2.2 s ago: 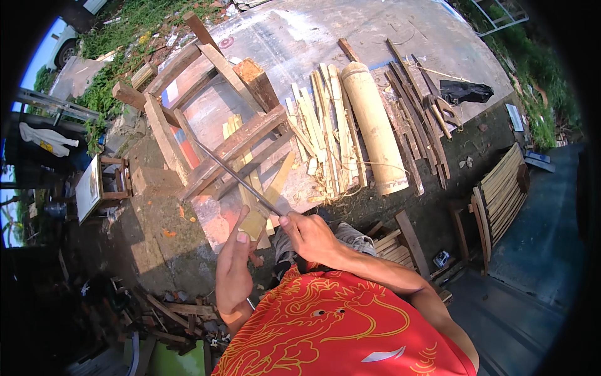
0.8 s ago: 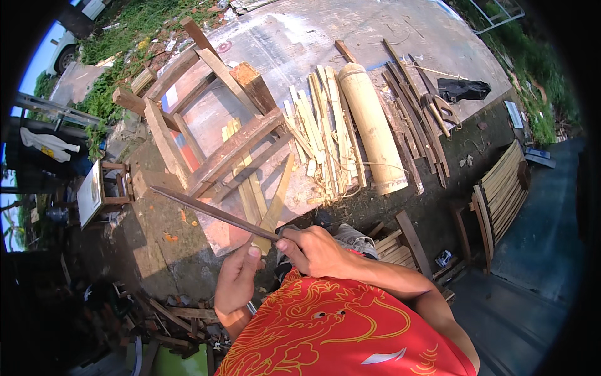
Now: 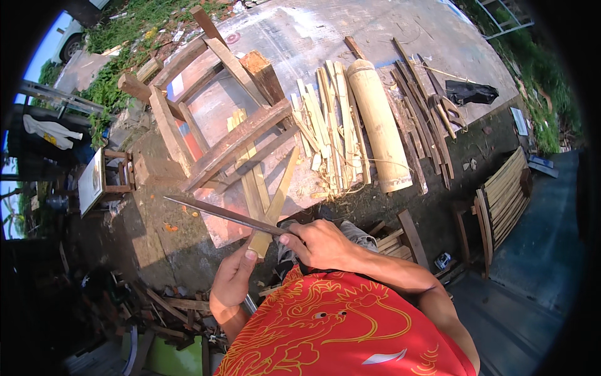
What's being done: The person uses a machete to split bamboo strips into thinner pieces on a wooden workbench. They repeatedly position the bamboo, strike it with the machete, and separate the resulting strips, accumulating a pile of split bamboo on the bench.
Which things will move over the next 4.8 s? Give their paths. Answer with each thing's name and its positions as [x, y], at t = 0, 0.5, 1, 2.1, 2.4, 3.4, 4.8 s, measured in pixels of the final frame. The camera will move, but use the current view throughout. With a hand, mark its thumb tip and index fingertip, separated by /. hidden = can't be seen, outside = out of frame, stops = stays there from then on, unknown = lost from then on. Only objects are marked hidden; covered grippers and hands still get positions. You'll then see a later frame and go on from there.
machete: [235, 218] [242, 203] [229, 221] [251, 173] [262, 169] [227, 215] [287, 168]
flat bamboo strip: [278, 202] [280, 201] [278, 199] [266, 186] [263, 184] [269, 195] [267, 178]
left hand: [250, 251]/[261, 240] [253, 248]/[267, 231] [247, 243]/[267, 237] [227, 218]/[239, 201] [228, 210]/[239, 192] [241, 228]/[245, 210] [268, 206]/[255, 180]
right hand: [283, 239]/[295, 240] [284, 237]/[290, 244] [284, 235]/[292, 243] [283, 209]/[287, 223] [289, 207]/[292, 223] [281, 229]/[289, 233] [308, 197]/[315, 208]

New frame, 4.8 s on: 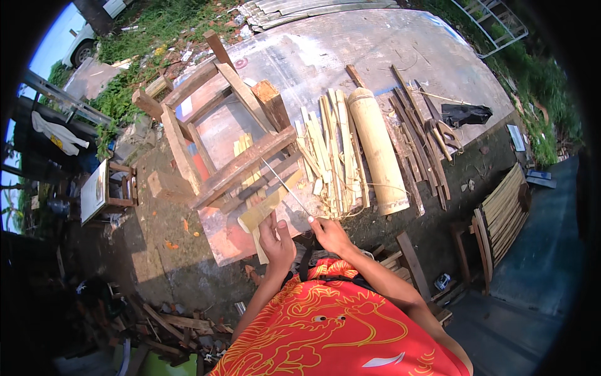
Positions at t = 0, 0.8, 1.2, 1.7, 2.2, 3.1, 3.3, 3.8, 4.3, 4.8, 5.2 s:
machete: [290, 192] [317, 168] [267, 218] [261, 225] [277, 173] [311, 133] [299, 179] [312, 127] [308, 147] [297, 208] [298, 178]
flat bamboo strip: [272, 199] [259, 170] [299, 180] [294, 187] [292, 192] [307, 188] [311, 192] [307, 186] [300, 189] [314, 194] [309, 195]
left hand: [273, 225]/[261, 201] [253, 194]/[269, 177] [275, 225]/[289, 241] [285, 238]/[282, 221] [285, 237]/[280, 220] [296, 227]/[293, 207] [298, 226]/[296, 205] [295, 224]/[292, 205] [291, 235]/[283, 211] [299, 238]/[292, 211] [299, 234]/[291, 207]
right hand: [310, 219]/[317, 230] [329, 211]/[332, 219] [303, 233]/[332, 221] [299, 236]/[329, 220] [310, 202]/[342, 197] [335, 173]/[366, 170] [341, 178]/[369, 170] [344, 159]/[371, 157] [350, 175]/[375, 177] [331, 212]/[359, 201] [332, 196]/[361, 190]

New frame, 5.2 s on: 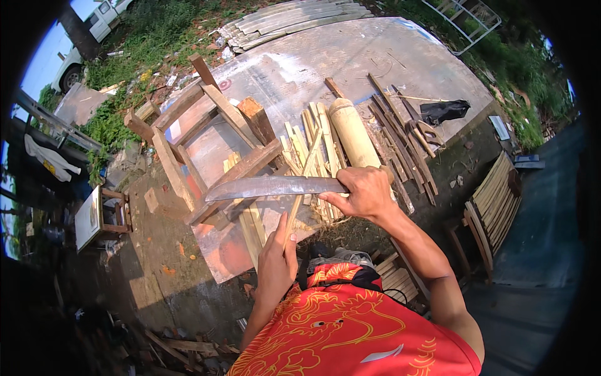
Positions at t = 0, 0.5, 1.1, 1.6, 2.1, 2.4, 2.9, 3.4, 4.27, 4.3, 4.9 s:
machete: [286, 185] [281, 192] [293, 159] [312, 136] [282, 196] [292, 163] [287, 197] [286, 196] [299, 162] [292, 180] [289, 188]
flat bamboo strip: [298, 200] [297, 203] [299, 200] [286, 202] [290, 212] [293, 213] [299, 215] [300, 212] [301, 207] stops
left hand: [292, 238]/[282, 213] [295, 238]/[286, 214] [293, 235]/[295, 224] [275, 223]/[291, 236] [280, 229]/[298, 235] [285, 234]/[299, 238] [291, 233]/[303, 236] [294, 229]/[302, 236] [297, 230]/[303, 237] [296, 230]/[302, 237] [293, 224]/[299, 231]
right hand: [320, 198]/[347, 191] [317, 196]/[344, 185] [327, 171]/[350, 169] [338, 179]/[341, 186] [314, 215]/[342, 205] [322, 191]/[349, 186] [323, 205]/[348, 191] [323, 192]/[347, 181] [330, 178]/[355, 175] [328, 184]/[353, 178] [325, 187]/[348, 177]

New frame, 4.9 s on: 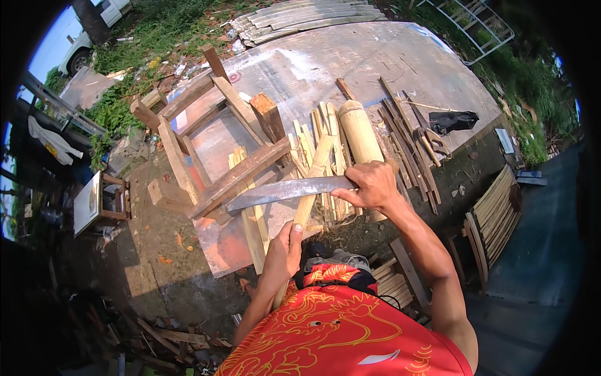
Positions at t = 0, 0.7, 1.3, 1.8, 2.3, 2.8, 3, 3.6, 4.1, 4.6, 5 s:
machete: [297, 188] [354, 93] [357, 123] [396, 117] [386, 116] [324, 137] [297, 184] [322, 147] [367, 97] [328, 164] [313, 190]
flat bamboo strip: [304, 207] [316, 206] [316, 199] [341, 176] [333, 173] [332, 175] [332, 178] [330, 179] [324, 175] [274, 168] [196, 200]
left hand: [298, 224]/[304, 232] [304, 231]/[306, 236] [308, 208]/[313, 215] [298, 245]/[301, 249] [287, 243]/[292, 247] [289, 244]/[306, 252] [288, 244]/[305, 252] [289, 245]/[301, 254] [289, 233]/[308, 238] [275, 216]/[289, 201] [261, 228]/[263, 201]
right hand: [333, 190]/[356, 181] [373, 124]/[382, 137] [332, 175]/[336, 183] [365, 141]/[365, 148] [356, 150]/[353, 154] [347, 183]/[349, 192] [332, 198]/[353, 198] [350, 163]/[372, 167] [375, 139]/[376, 152] [324, 216]/[326, 221] [311, 241]/[316, 240]

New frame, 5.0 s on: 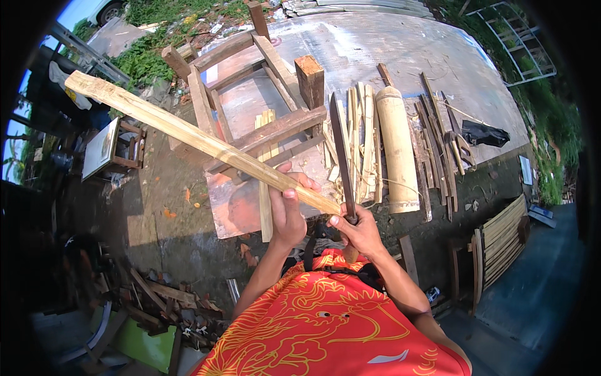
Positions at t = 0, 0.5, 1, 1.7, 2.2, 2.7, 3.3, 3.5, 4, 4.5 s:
machete: [343, 164] [408, 150] [441, 126] [311, 180] [296, 210] [309, 185] [326, 174] [307, 211] [329, 174] [315, 195]
flat bamboo strip: [221, 150] [277, 189] [346, 199] [345, 162] [346, 163] [346, 160] stops
left hand: [286, 192]/[291, 165] [311, 188]/[319, 172] [309, 224]/[298, 198] [305, 208]/[315, 224] [311, 207]/[318, 222] stops
right hand: [331, 217]/[336, 218] [365, 174]/[359, 176] [398, 153]/[395, 155] [348, 206]/[359, 207] [328, 226]/[350, 218] [338, 210]/[364, 208] [350, 200]/[377, 199] [344, 214]/[370, 207] [354, 203]/[379, 201] [352, 201]/[377, 196]

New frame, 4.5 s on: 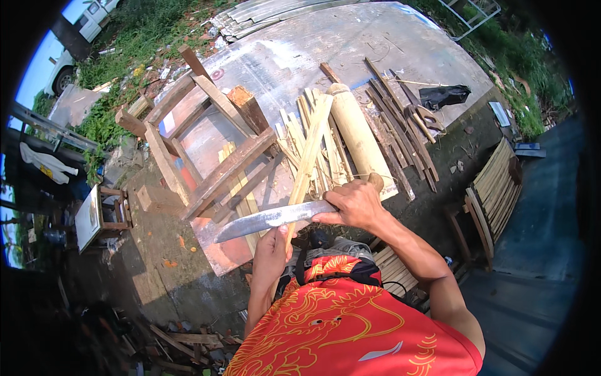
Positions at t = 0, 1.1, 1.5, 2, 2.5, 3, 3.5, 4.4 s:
machete: [283, 215] [299, 138] [301, 173] [309, 158] [317, 119] [313, 115] [303, 117] [359, 80]
flat bamboo strip: [305, 169] [301, 163] [305, 171] [314, 178] [311, 169] [301, 164] [293, 165] [296, 169]
left hand: [282, 226]/[294, 239] [280, 226]/[287, 238] [284, 229]/[289, 237] [288, 231]/[291, 237] [283, 230]/[283, 231] [276, 227]/[276, 229] [271, 228]/[272, 235] [268, 240]/[271, 243]
right hand: [319, 210]/[343, 198] [332, 165]/[352, 158] [338, 167]/[354, 157] [347, 155]/[363, 147] [352, 143]/[367, 136] [347, 142]/[365, 135] [340, 143]/[360, 137] [365, 126]/[369, 136]

